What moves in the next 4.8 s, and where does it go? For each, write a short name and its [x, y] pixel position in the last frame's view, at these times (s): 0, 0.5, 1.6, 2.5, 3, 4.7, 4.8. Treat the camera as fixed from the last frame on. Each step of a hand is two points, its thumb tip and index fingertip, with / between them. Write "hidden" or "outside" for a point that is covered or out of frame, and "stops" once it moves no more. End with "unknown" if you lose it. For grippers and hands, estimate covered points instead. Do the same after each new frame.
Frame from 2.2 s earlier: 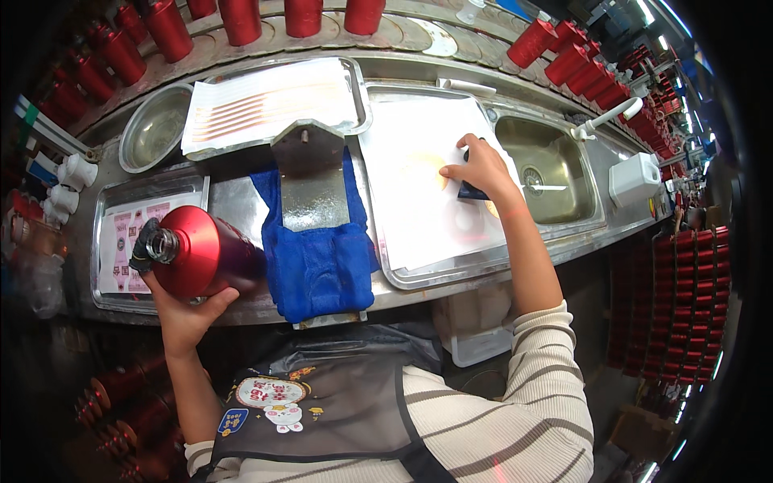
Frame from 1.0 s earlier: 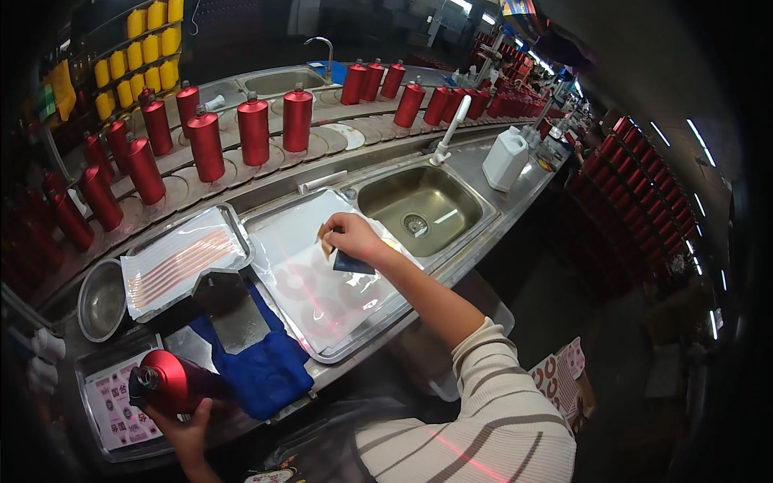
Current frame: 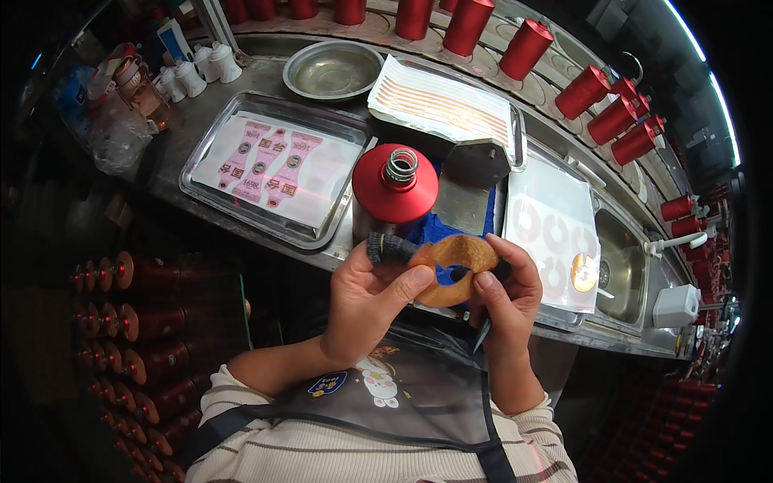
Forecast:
gold ring decal: [453, 268] [417, 249] [409, 198] [410, 208] [408, 209] stops
left hand: [424, 270]/[420, 241] [385, 256]/[364, 221] [388, 212]/[366, 151] [388, 224]/[361, 166] [384, 219]/[361, 166] [395, 226]/[358, 165] [407, 236]/[360, 166]
right hand: [478, 276]/[483, 238] [457, 250]/[455, 235] [428, 201]/[458, 143] [407, 232]/[458, 147] [420, 215]/[458, 146] [422, 215]/[442, 145] [419, 218]/[441, 146]

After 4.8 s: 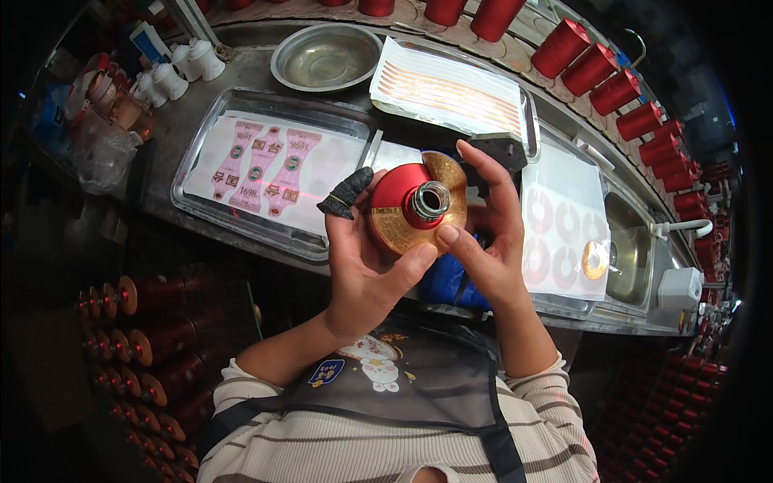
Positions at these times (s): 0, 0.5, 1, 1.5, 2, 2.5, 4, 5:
red bottle: [413, 210] [412, 211] [411, 211] [411, 211] [411, 211] [412, 201] [419, 224] [425, 228]
gold ring decal: [425, 217] [424, 216] [430, 219] [421, 208] [412, 202] [417, 201] [416, 225] [418, 228]
left hand: [431, 248]/[374, 174] [427, 245]/[374, 174] [404, 280]/[396, 225] [393, 263]/[374, 215] [430, 254]/[424, 235] [439, 229]/[383, 176] [416, 244]/[418, 174] [419, 255]/[417, 178]
right hand: [443, 227]/[460, 146] [437, 231]/[460, 146] [436, 234]/[465, 151] [427, 221]/[451, 140] [449, 194]/[453, 136] [446, 196]/[450, 132] [448, 224]/[459, 169] [439, 243]/[440, 190]

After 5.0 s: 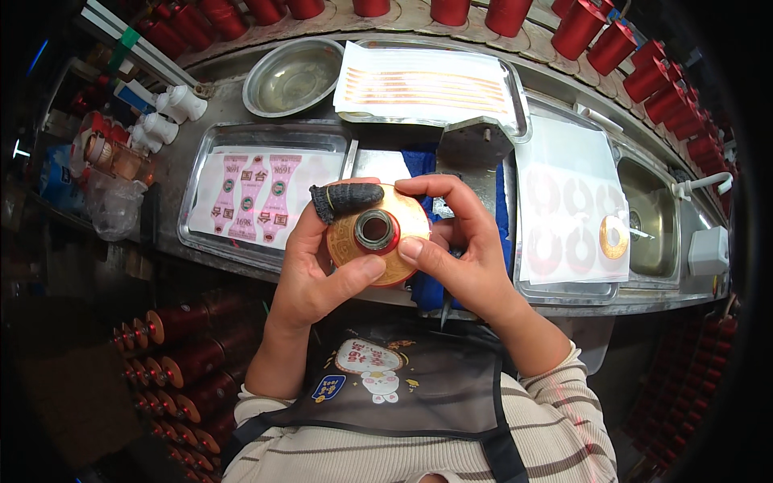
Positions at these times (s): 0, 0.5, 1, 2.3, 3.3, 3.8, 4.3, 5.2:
red bottle: [377, 237] [375, 236] [379, 237] [398, 224] [387, 224] [404, 214] [404, 209] [383, 212]
gold ring decal: [378, 237] [376, 232] [380, 234] [410, 217] [400, 215] [416, 207] [417, 201] [387, 199]
dark blue squeegee: [447, 302] [450, 291] [446, 258] [437, 280] [449, 254] [440, 261] [443, 253] [378, 253]
left hand: [379, 265]/[368, 186] [377, 261]/[367, 183] [384, 265]/[370, 182] [432, 259]/[377, 186] [436, 258]/[344, 169] [428, 278]/[379, 185] [443, 257]/[365, 183] [406, 228]/[355, 190]
right hand: [403, 249]/[403, 192] [402, 231]/[404, 179] [437, 259]/[449, 224] [450, 288]/[431, 287] [440, 258]/[443, 253] [420, 270]/[427, 263] [425, 260]/[427, 253] [394, 279]/[370, 274]

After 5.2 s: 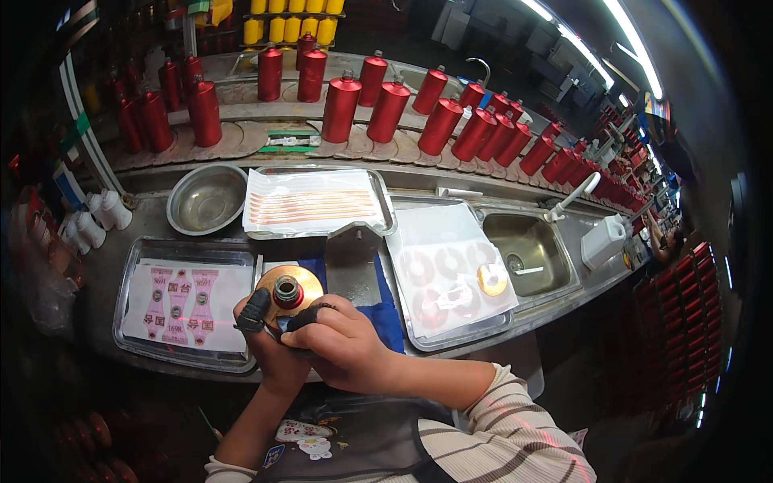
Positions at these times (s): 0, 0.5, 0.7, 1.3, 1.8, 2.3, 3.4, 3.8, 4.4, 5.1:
red bottle: [289, 304] [280, 298] [279, 296] [275, 307] [295, 307] [272, 294] [282, 288] [274, 274] [238, 248] [322, 306]
gold ring decal: [290, 295] [284, 289] [283, 287] [276, 305] [294, 306] [276, 284] [284, 286] [275, 267] [230, 200] hidden
dark blue squeegee: [290, 324] [304, 312] [310, 307] [327, 294] [335, 250] [333, 270] [311, 226] [273, 309] [366, 294] [360, 327]
left hand: [308, 316]/[265, 291] [286, 322]/[261, 295] [276, 316]/[266, 291] [308, 333]/[254, 293] [301, 354]/[277, 282] [320, 335]/[249, 264] [308, 326]/[266, 263] [306, 302]/[248, 256] [262, 246]/[232, 217] [336, 280]/[305, 276]
right hand: [306, 346]/[287, 334] [286, 356]/[286, 346] [291, 357]/[285, 346] [314, 297]/[323, 276] [320, 247]/[328, 233] [315, 266]/[328, 252] [302, 235]/[305, 220] [285, 319]/[261, 303] [364, 279]/[364, 279] [344, 341]/[352, 307]

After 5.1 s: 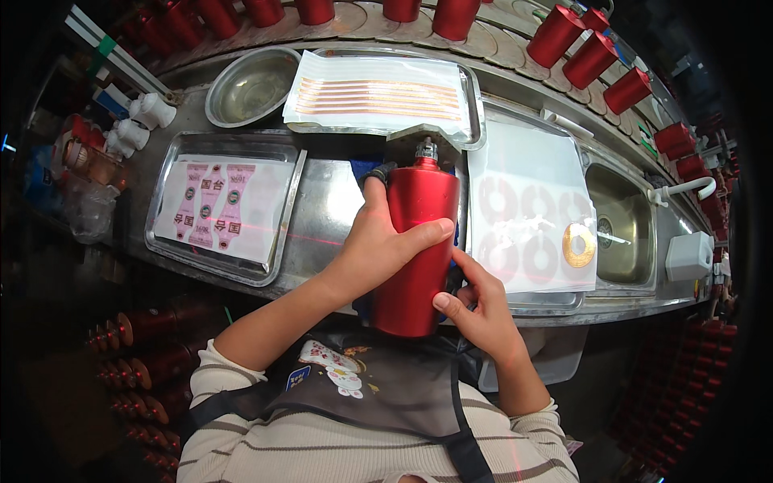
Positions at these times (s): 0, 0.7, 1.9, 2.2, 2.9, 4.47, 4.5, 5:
red bottle: [414, 245] [423, 236] [412, 239] [411, 239] [420, 222] [423, 245] stops
pink label decal with gold lettering: [232, 203] [232, 203] [263, 186] [270, 144] [407, 312] [425, 252] stops
left hand: [447, 223]/[398, 196] [434, 250]/[381, 191] [261, 177]/[260, 156] [259, 147]/[248, 145] [382, 299]/[376, 190] [415, 320]/[421, 234] stops
right hand: [432, 298]/[448, 246] [438, 295]/[450, 248] [422, 304]/[443, 239] [424, 327]/[451, 241] [443, 323]/[459, 241] [428, 317]/[439, 245] [429, 315]/[441, 242] [429, 295]/[442, 215]

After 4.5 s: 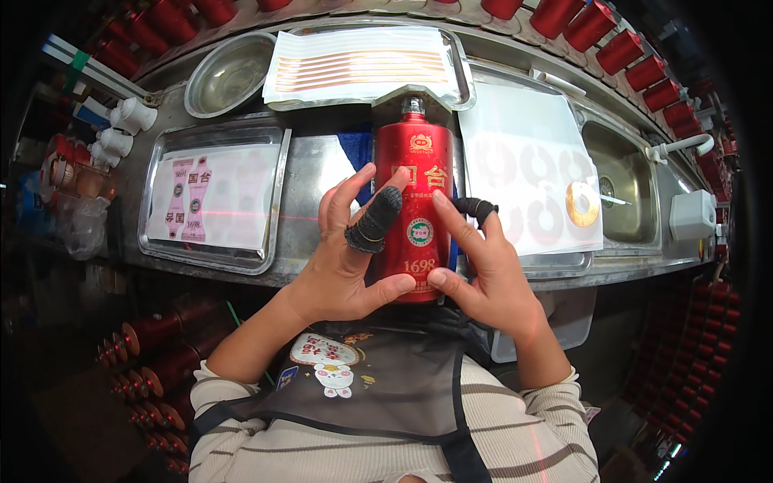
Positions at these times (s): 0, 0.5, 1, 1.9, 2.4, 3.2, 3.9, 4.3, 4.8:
left hand: [415, 281]/[411, 191] [418, 285]/[415, 189] [417, 284]/[413, 187] [411, 278]/[404, 181] [412, 272]/[391, 169] unknown
right hand: [430, 275]/[433, 199] [427, 255]/[432, 173] [429, 246]/[438, 165] [438, 262]/[443, 183] [434, 267]/[450, 178] [428, 246]/[436, 158] [434, 251]/[436, 170] [435, 281]/[446, 184] [531, 181]/[520, 161]

